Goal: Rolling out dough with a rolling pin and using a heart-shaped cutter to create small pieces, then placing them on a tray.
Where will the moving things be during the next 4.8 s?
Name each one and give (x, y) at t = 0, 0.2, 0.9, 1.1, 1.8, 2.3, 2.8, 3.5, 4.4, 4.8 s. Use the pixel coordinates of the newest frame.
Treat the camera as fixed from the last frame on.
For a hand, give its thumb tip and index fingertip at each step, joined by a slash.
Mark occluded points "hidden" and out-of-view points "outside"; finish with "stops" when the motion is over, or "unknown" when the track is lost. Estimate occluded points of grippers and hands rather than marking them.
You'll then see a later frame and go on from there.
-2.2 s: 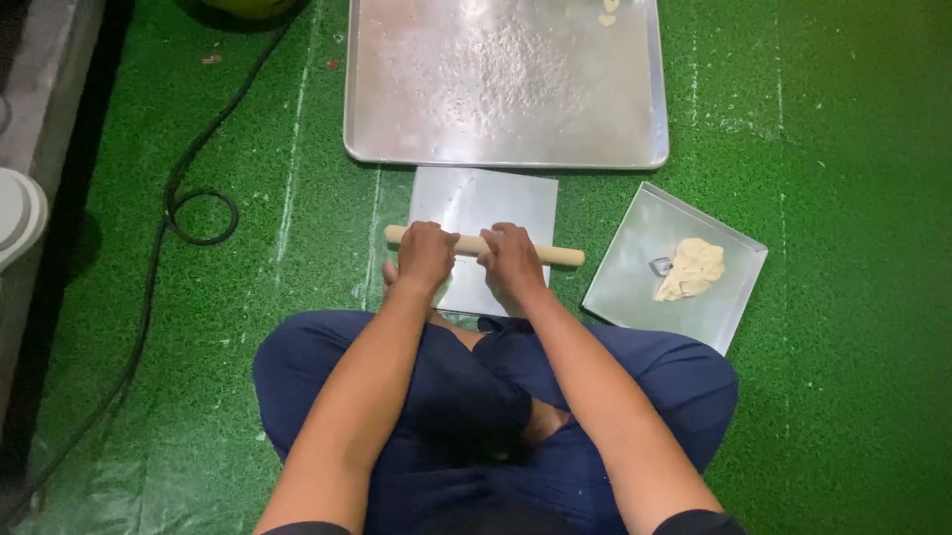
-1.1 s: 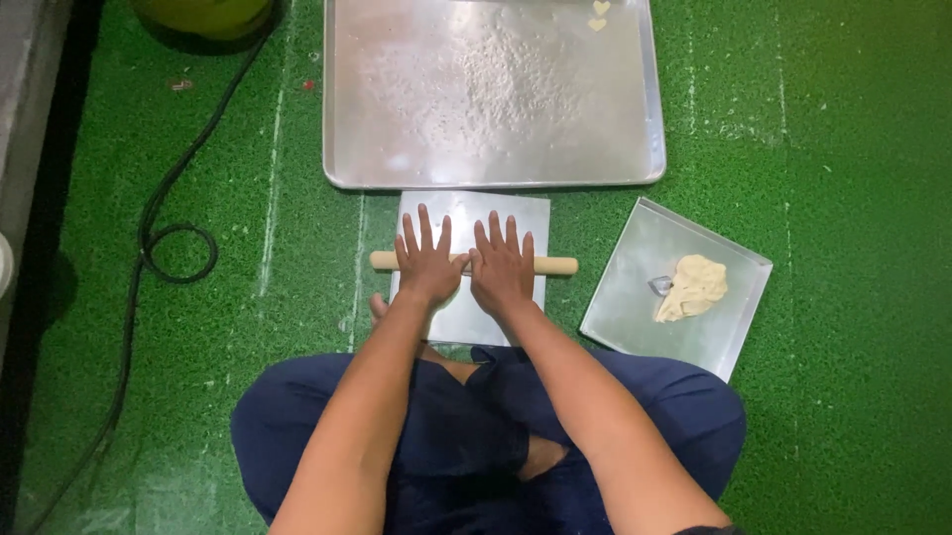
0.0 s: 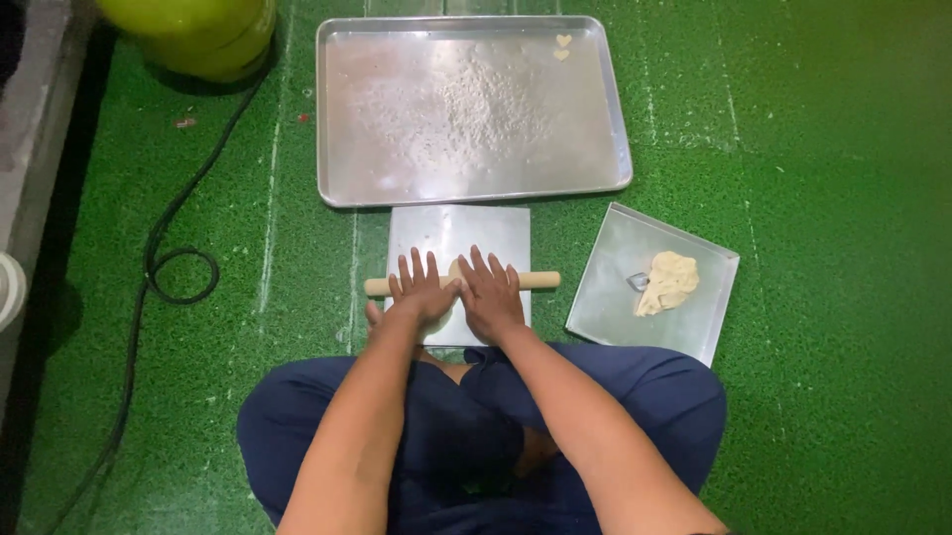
left hand: (460, 274)/(429, 256) (459, 274)/(430, 253) (454, 257)/(426, 236) (454, 260)/(425, 245) (455, 313)/(426, 261) (440, 270)/(422, 231) (454, 301)/(432, 276) (441, 252)/(419, 227) (431, 243)/(400, 221) (438, 274)/(401, 252)
right hand: (462, 281)/(461, 259) (463, 279)/(463, 256) (461, 261)/(464, 233) (460, 265)/(461, 240) (466, 287)/(468, 259) (466, 254)/(466, 223) (468, 288)/(474, 263) (489, 241)/(504, 216) (491, 247)/(509, 218) (492, 278)/(507, 250)

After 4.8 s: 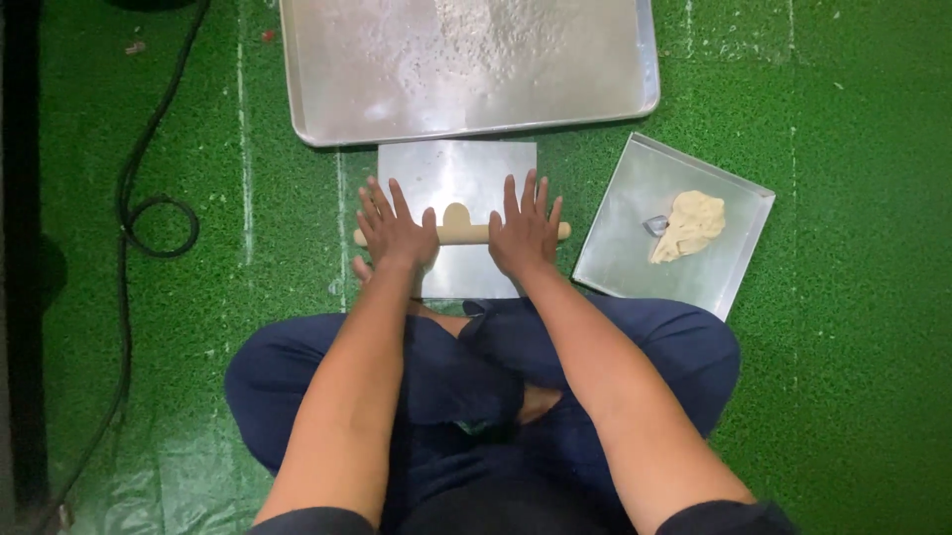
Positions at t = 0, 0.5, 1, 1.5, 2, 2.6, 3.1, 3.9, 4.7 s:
wooden rolling pin: (463, 235) (463, 222) (462, 209) (465, 230) (462, 214) (456, 221) (459, 225) (461, 215) (462, 206)
left hand: (432, 209)/(390, 183) (429, 192)/(391, 161) (426, 157)/(383, 123) (429, 201)/(384, 175) (424, 158)/(380, 129) (428, 189)/(381, 163) (426, 198)/(382, 169) (423, 162)/(380, 130) (417, 141)/(389, 108)
right hand: (493, 213)/(511, 179) (488, 187)/(518, 155) (487, 146)/(521, 117) (495, 204)/(520, 172) (492, 159)/(521, 125) (486, 190)/(511, 158) (488, 194)/(513, 163) (491, 155)/(522, 123) (488, 136)/(519, 102)

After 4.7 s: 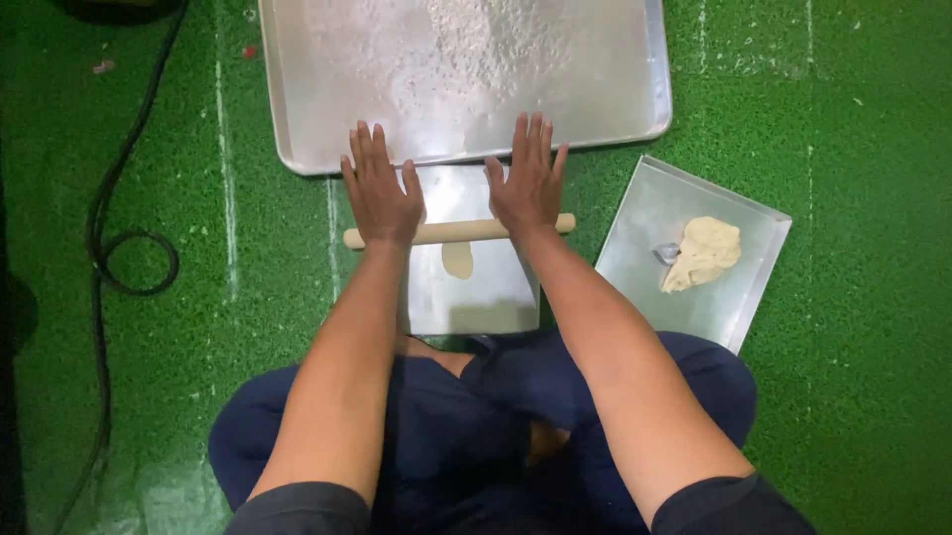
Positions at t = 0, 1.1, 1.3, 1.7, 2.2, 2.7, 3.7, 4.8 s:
wooden rolling pin: (460, 232) (455, 239) (458, 224) (456, 232) (455, 237) (461, 233) (527, 129) (518, 130)
left hand: (410, 162)/(377, 127) (415, 186)/(362, 149) (412, 156)/(361, 118) (412, 179)/(357, 146) (421, 215)/(362, 180) (414, 163)/(351, 129) (494, 260)/(466, 210) (491, 252)/(463, 201)
right hand: (488, 156)/(522, 117) (488, 186)/(523, 144) (492, 153)/(527, 113) (491, 179)/(530, 139) (482, 219)/(518, 180) (503, 248)/(504, 225) (520, 191)/(522, 174) (514, 188)/(514, 173)

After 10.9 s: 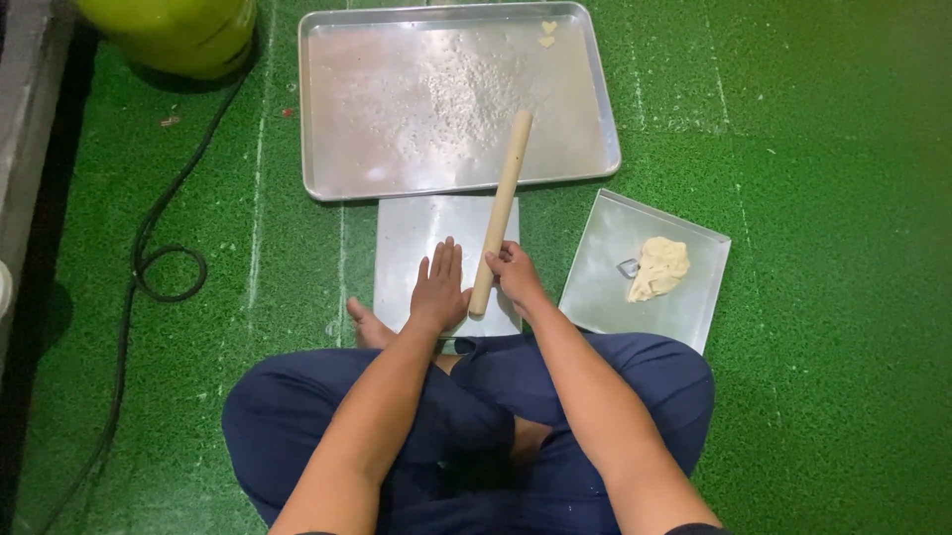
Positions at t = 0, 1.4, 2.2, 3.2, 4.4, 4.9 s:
wooden rolling pin: (501, 213) (504, 210) (449, 278) stops
left hand: (470, 286)/(456, 249) (472, 297)/(455, 260) (427, 267)/(385, 240) (429, 258)/(393, 232) unknown
right hand: (486, 254)/(490, 245) (489, 251)/(493, 243) (486, 292)/(477, 271) (458, 252)/(479, 221) (460, 234)/(482, 205) (460, 259)/(479, 230)

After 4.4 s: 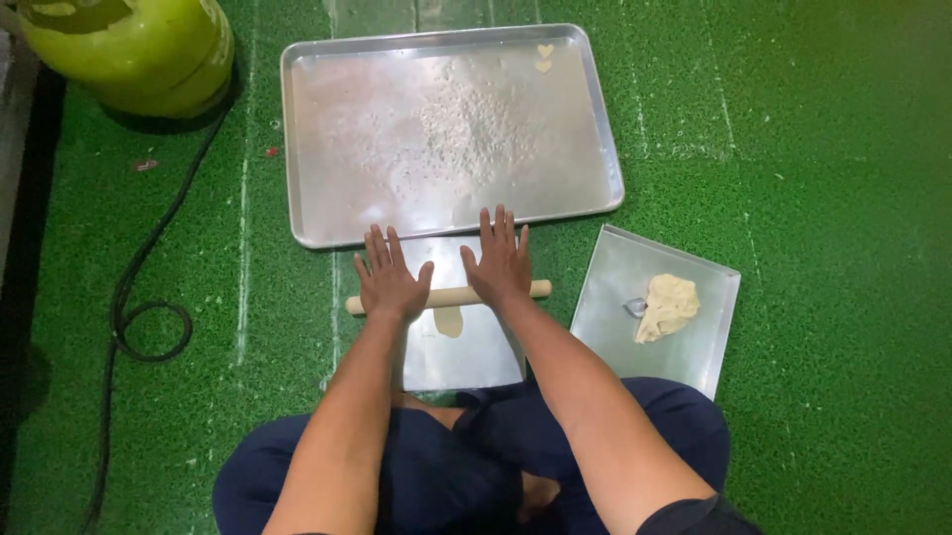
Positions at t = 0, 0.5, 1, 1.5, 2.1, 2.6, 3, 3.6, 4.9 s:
wooden rolling pin: (448, 297) (446, 294) (451, 292) (449, 281) (448, 279) (451, 277) (452, 281) (448, 284) (449, 291)
right hand: (462, 247)/(485, 213) (463, 274)/(482, 240) (471, 270)/(487, 240) (466, 223)/(490, 188) (464, 247)/(489, 212) (475, 260)/(489, 234) (473, 251)/(491, 219) (468, 231)/(491, 197) (471, 250)/(493, 217)

